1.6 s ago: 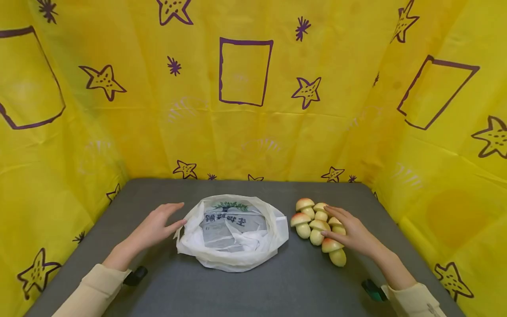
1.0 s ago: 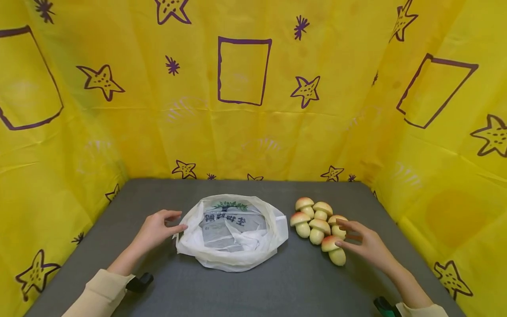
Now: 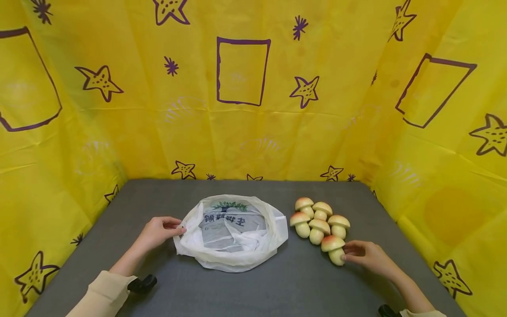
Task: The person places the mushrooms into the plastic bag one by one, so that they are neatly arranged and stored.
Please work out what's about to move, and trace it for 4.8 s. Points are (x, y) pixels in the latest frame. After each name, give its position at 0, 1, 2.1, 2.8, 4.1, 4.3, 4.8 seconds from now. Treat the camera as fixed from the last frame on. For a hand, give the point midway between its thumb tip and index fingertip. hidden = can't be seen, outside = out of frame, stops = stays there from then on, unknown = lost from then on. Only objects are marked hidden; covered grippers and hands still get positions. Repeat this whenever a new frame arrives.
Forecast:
cream mushroom with orange-tinted cap: (334, 250) (334, 249) (329, 241) (309, 235) (269, 211) (264, 209) (249, 205)
right hand: (341, 254) (338, 257) (333, 249) (314, 246) (271, 217) (265, 217) (248, 213)

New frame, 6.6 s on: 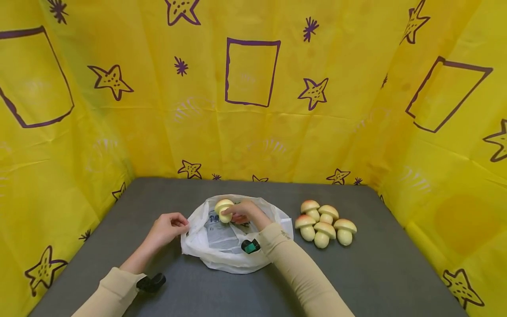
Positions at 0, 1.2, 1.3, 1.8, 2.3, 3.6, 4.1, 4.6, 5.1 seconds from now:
right hand: (224, 215) (219, 220) (219, 220) (225, 217) (234, 211) (274, 203) (302, 199) (323, 203) (339, 211)

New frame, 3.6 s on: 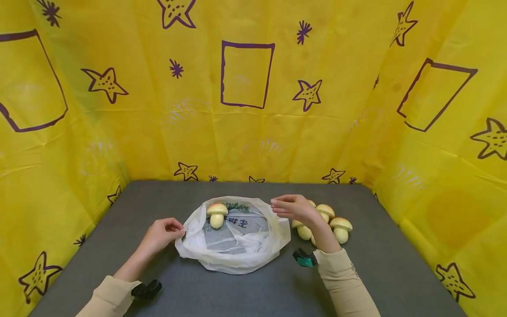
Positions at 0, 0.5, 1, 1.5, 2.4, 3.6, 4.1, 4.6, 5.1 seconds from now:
right hand: (271, 203) (298, 199) (319, 202) (335, 209) (352, 232) (344, 234) (346, 236) (346, 234) (347, 230)

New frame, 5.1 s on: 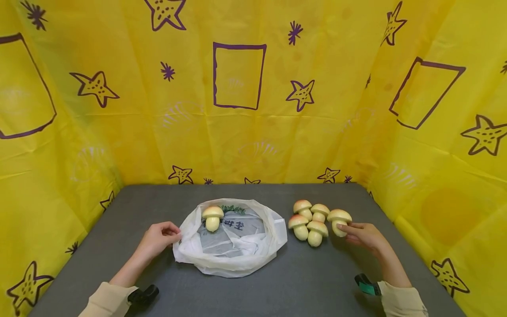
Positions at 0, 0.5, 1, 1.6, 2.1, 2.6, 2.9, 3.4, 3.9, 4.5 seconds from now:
cream mushroom with orange-tinted cap: (339, 222) (332, 216) (318, 211) (299, 207) (282, 204) (267, 202) (256, 203) (243, 204) (235, 206) (235, 214)
right hand: (343, 229) (334, 222) (320, 217) (300, 213) (282, 211) (269, 208) (257, 207) (241, 210) (235, 212) (233, 218)

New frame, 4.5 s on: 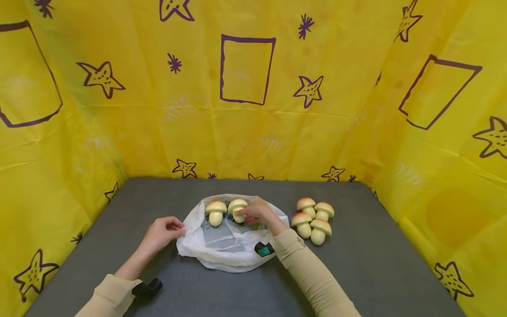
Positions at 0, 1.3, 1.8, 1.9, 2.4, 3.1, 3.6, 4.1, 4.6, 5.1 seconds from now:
right hand: (237, 213) (235, 221) (235, 221) (235, 220) (241, 213) (266, 206) (288, 204) (312, 210) (320, 226) (327, 239)

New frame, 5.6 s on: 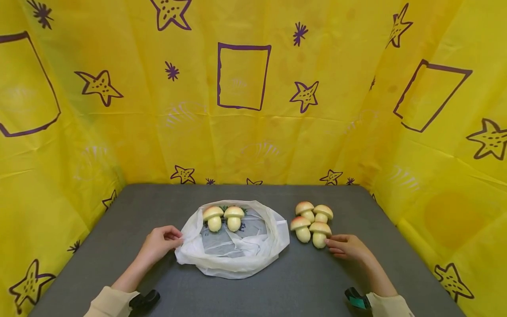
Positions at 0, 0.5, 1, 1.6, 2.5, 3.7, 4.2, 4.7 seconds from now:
cream mushroom with orange-tinted cap: (320, 234) (320, 234) (319, 234) (325, 233) (312, 217) (268, 203) (253, 203) (252, 208)
right hand: (327, 243) (322, 241) (321, 240) (326, 241) (312, 222) (270, 208) (253, 209) (250, 217)

